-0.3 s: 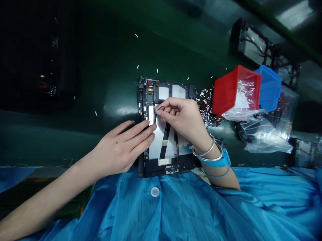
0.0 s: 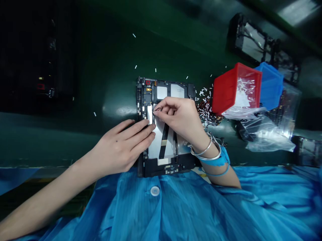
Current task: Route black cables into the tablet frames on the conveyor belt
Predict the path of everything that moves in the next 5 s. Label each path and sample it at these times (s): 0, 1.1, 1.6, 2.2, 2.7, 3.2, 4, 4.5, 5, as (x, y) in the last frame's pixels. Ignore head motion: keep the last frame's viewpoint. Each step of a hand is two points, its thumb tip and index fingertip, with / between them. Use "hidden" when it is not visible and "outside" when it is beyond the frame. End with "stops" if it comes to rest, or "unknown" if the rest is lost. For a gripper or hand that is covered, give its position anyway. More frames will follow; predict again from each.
black tablet frame with silver panels: (166, 127) hidden outside stops
thin black cable: hidden hidden hidden hidden (222, 132) (231, 116) (223, 104) (250, 105) (247, 112)
right hand: (154, 112)/(154, 112) (238, 132)/(230, 130) (231, 146)/(223, 145) (243, 147)/(236, 148) (226, 133)/(225, 133) (243, 118)/(244, 118) (268, 99)/(265, 90) (256, 103)/(253, 99) (257, 109)/(249, 111)

